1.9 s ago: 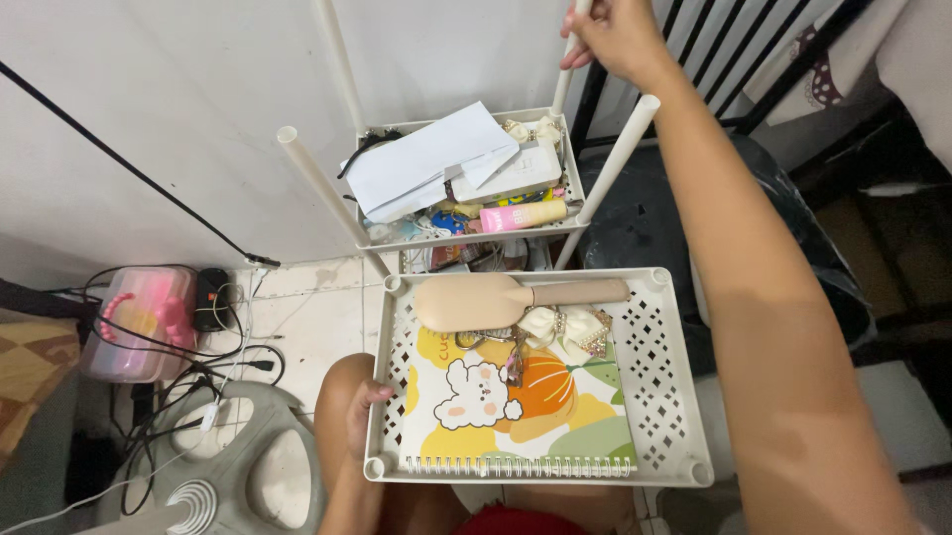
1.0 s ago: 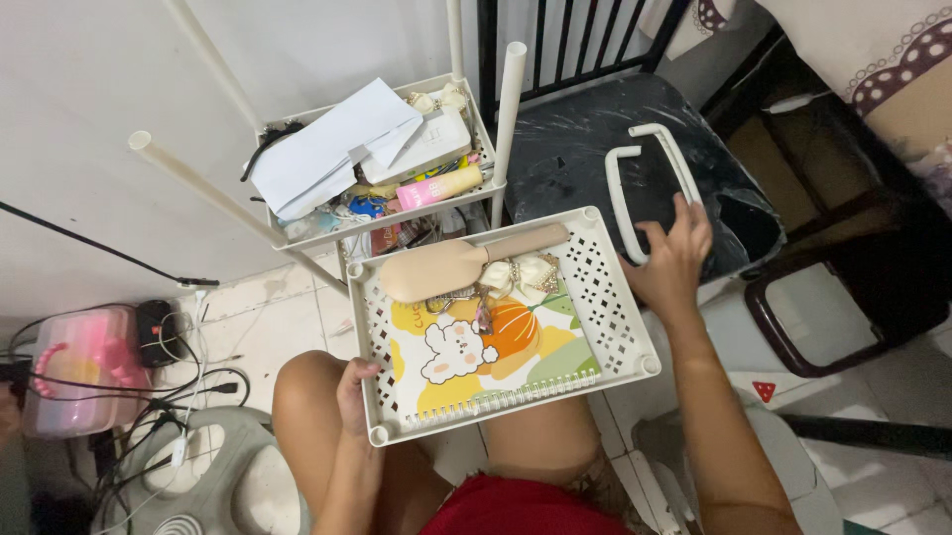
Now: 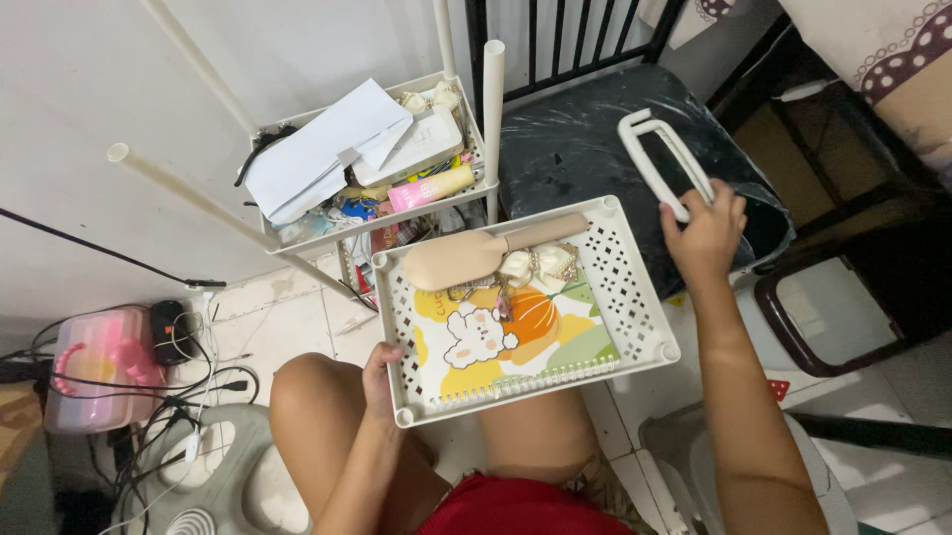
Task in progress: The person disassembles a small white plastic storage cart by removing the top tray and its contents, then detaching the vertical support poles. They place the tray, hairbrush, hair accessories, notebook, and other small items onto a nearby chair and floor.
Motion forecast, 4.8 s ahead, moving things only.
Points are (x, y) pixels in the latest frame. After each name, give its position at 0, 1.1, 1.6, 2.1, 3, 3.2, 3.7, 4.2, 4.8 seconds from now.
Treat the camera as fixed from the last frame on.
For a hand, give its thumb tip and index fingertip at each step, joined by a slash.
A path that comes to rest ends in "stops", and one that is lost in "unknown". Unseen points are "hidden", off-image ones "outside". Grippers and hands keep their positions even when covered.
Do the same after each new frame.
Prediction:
white perforated plastic tray: (521, 309) (551, 341) (550, 336) (527, 315) (533, 303) (543, 309) (534, 323) (513, 313) (558, 316)
pair of white plastic handles: (665, 163) (653, 182) stops
beige hairbrush: (480, 253) (515, 282) (519, 271) (610, 78) (556, 111) stops
cream hair bow: (537, 266) (537, 266) (537, 266) (537, 266) (537, 266) (537, 266) (589, 209) (554, 151) (560, 158)
left hand: (398, 350)/(428, 323) (430, 343)/(431, 312) (429, 344)/(427, 312) (410, 330)/(412, 304) (416, 324)/(412, 297) (425, 331)/(421, 301) (416, 342)/(415, 311) (401, 345)/(401, 317) (440, 333)/(439, 300)
right hand: (665, 207)/(683, 205) (571, 289)/(566, 269) (557, 284)/(553, 257) (617, 120)/(632, 101) (601, 187)/(589, 146) (568, 300)/(542, 245) (594, 230)/(590, 196) (561, 162)/(558, 137) (553, 337)/(523, 310)

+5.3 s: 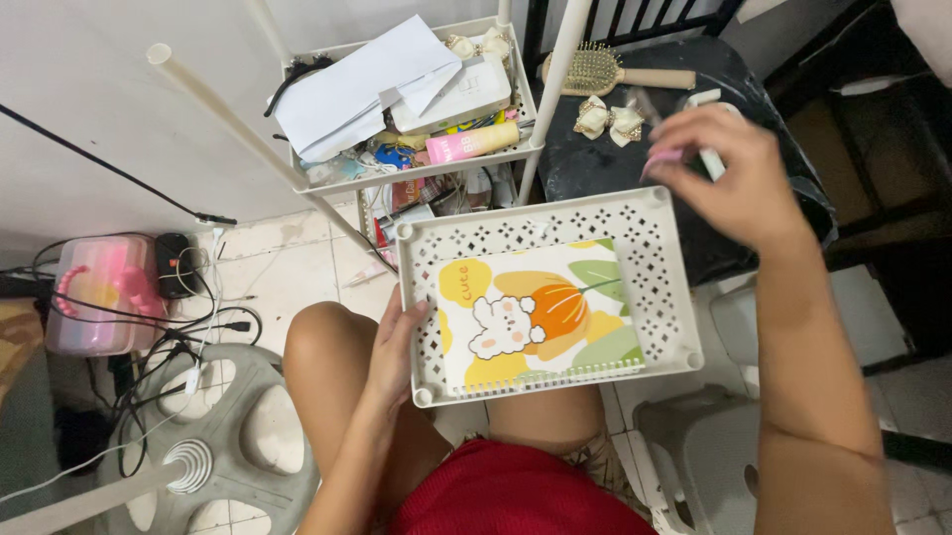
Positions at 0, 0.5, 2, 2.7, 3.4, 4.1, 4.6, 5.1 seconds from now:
white perforated plastic tray: (544, 297) (514, 287) (482, 279) (462, 280) (729, 366) (747, 416) (763, 422) (731, 387)
bunny spiral notebook: (537, 317) (537, 317) (810, 224) (643, 232) (616, 208) stops
left hand: (423, 306)/(422, 273) (393, 313)/(390, 280) (352, 319)/(358, 298) (329, 334)/(335, 316) (606, 330)/(616, 323) (656, 355)/(654, 342) (705, 345)/(702, 339) (706, 321)/(698, 315)
right hand: (652, 173)/(660, 153) (625, 148)/(636, 137) (855, 305)/(896, 309) (682, 247)/(703, 241) (698, 457)/(762, 447) (634, 441)/(681, 411) (642, 417)/(663, 406) (797, 532)/(784, 499)

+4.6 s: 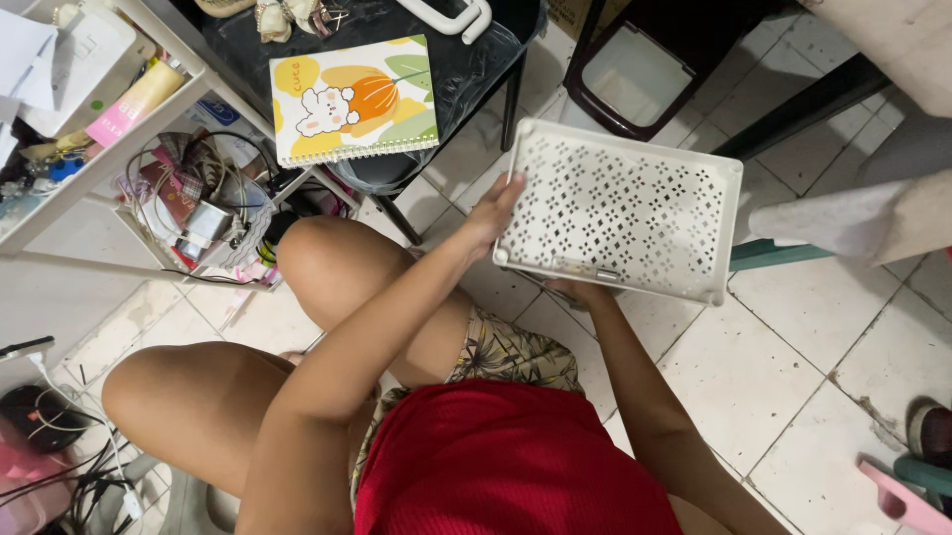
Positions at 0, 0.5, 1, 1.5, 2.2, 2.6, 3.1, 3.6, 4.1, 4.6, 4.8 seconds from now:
white perforated plastic tray: (619, 211) (595, 204) (590, 231) (592, 228) (570, 229) stops
small clear vial with silver cap: (589, 272) (589, 272) (589, 272) (589, 272) (591, 184) (575, 170) (501, 124) (428, 77) (355, 30) stops
white plastic pole: (161, 33) (161, 33) (161, 33) (161, 33) (161, 33) (161, 33) (161, 33) (161, 33) (161, 33) outside outside
left hand: (521, 176)/(527, 175) (532, 159)/(530, 160) (532, 182)/(513, 181) (531, 207)/(510, 192) (515, 279)/(528, 257) (492, 258)/(508, 244) (339, 199)/(340, 176) (284, 232)/(291, 214) (207, 162)/(176, 126) (185, 104)/(179, 88) (185, 103)/(181, 94)
right hand: (543, 274)/(555, 253) (691, 277)/(672, 260) (674, 238)/(671, 232) (648, 242)/(672, 227) (594, 199)/(604, 185) (587, 177)/(591, 177) (351, 37)/(355, 31) (357, 61)/(349, 28) (185, 42)/(180, 11) (162, 40)/(164, 2) (170, 45)/(172, 9)

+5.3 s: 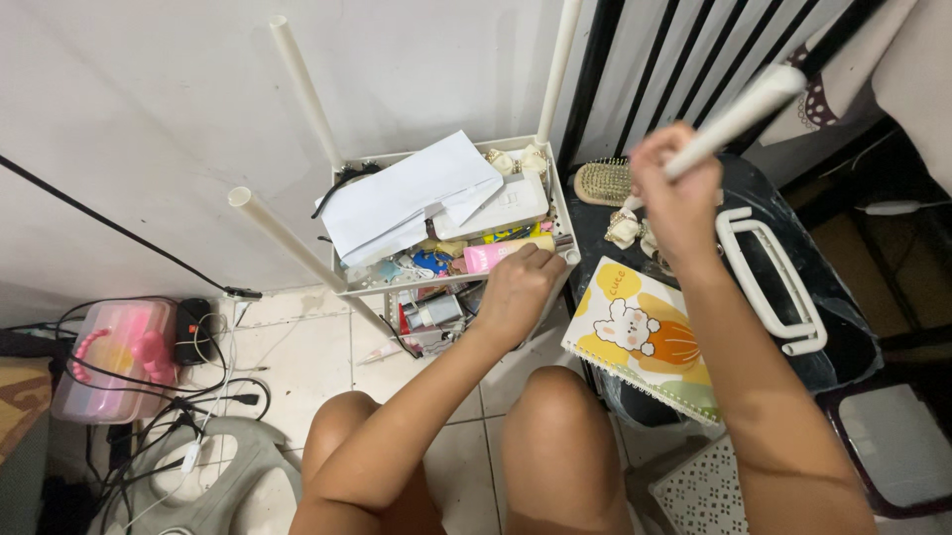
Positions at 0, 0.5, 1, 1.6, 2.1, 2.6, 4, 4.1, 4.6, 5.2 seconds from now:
white plastic pole: (714, 137) (545, 105) (541, 104) (592, 89) (389, 202) (411, 266) (457, 205) (436, 185) (436, 187) (551, 215)
white plastic pole: (558, 68) (558, 68) (561, 51) (609, 30) (337, 156) (379, 229) (441, 156) (405, 134) (410, 137) (540, 185)
white plastic pole: (289, 242) (289, 242) (289, 242) (289, 242) (297, 250) (321, 236) (225, 112) (244, 107) (327, 102) (448, 143)
white plastic pole: (308, 92) (308, 92) (308, 92) (308, 92) (308, 92) (308, 92) (308, 92) (308, 92) (303, 85) (453, 121)
left hand: (559, 274)/(555, 273) (557, 272)/(554, 266) (556, 273)/(553, 266) (551, 277)/(549, 260) (334, 283)/(309, 258) (350, 267)/(344, 266) (273, 120)/(291, 131) (286, 112)/(287, 95) (335, 151)/(325, 136) (443, 223)/(438, 218)
right hand: (631, 155)/(635, 162) (538, 121)/(555, 106) (542, 113)/(556, 107) (562, 89)/(565, 100) (385, 238)/(384, 245) (396, 279)/(393, 280) (419, 217)/(414, 226) (417, 205)/(418, 202) (420, 207)/(414, 194) (494, 220)/(478, 195)

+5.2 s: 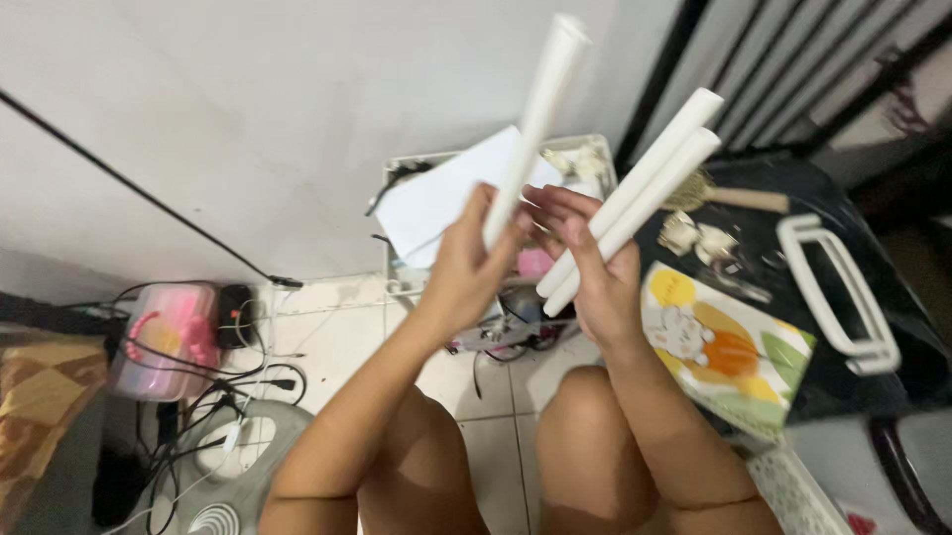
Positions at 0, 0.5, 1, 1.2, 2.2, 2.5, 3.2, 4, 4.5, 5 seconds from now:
white plastic pole: (632, 220) outside outside outside outside (790, 533) (748, 529) stops
white plastic pole: (632, 190) outside outside outside outside (794, 530) (762, 521) stops
white plastic pole: (528, 141) (887, 508) outside (774, 533) (779, 530) (794, 522) (778, 512) stops
white plastic pole: (535, 119) (891, 519) outside (774, 528) (780, 526) (795, 518) (783, 506) stops
left hand: (518, 223)/(510, 217) (744, 514)/(753, 487) outside outside outside outside outside outside (455, 318)/(447, 296) (375, 223)/(365, 209)
right hand: (573, 223)/(554, 196) (828, 523)/(824, 483) outside outside outside/(813, 528) outside/(822, 528) outside/(785, 529) outside/(880, 529) (699, 280)/(715, 250) (581, 204)/(594, 172)

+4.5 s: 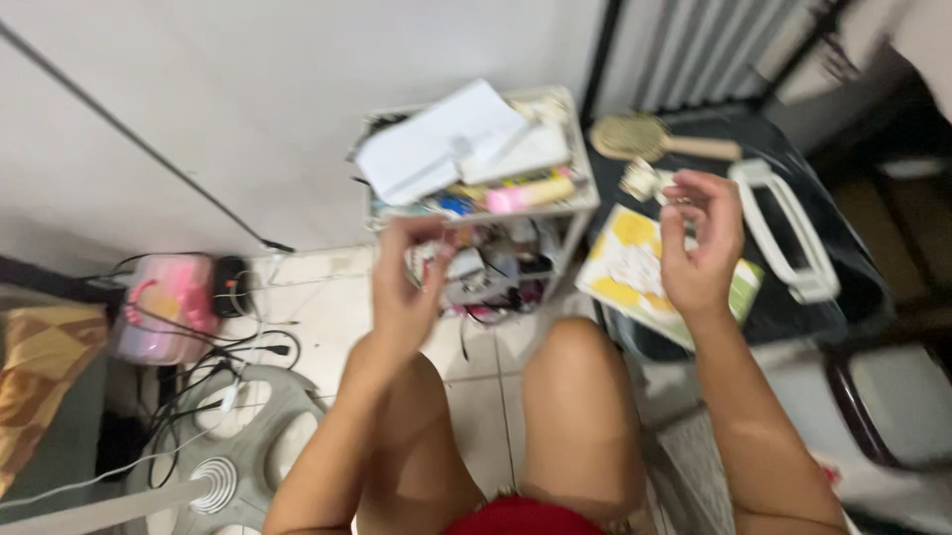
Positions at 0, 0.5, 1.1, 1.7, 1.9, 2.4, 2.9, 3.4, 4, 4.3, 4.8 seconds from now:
white folded papers: (439, 141) (439, 141) (449, 143) (446, 58) (534, 89) (680, 307) (642, 270) stops
white rectangular box: (516, 152) (516, 152) (518, 158) (656, 132) (748, 182) (827, 247) (706, 250) (660, 172) stops
pink and yellow tube: (530, 195) (530, 195) (530, 195) (530, 195) (530, 195) (530, 195) (530, 195) (532, 197) (526, 175) (552, 149) (514, 202)
left hand: (445, 247)/(437, 227) (370, 181)/(361, 171) (448, 201)/(437, 140) (418, 138)/(420, 88) (501, 154)/(523, 97) (630, 336)/(659, 314) (609, 310)/(625, 288) (491, 192)/(489, 175) (494, 211)/(483, 185) (492, 208)/(483, 179) (499, 207)/(489, 173)
right hand: (668, 210)/(681, 179) (564, 157)/(575, 126) (542, 177)/(527, 108) (678, 180)/(747, 123) (754, 230)/(846, 204) (818, 293)/(903, 286) (703, 290)/(748, 258) (562, 202)/(541, 168) (546, 177)/(531, 156) (563, 160)/(558, 128) (525, 199)/(520, 180)

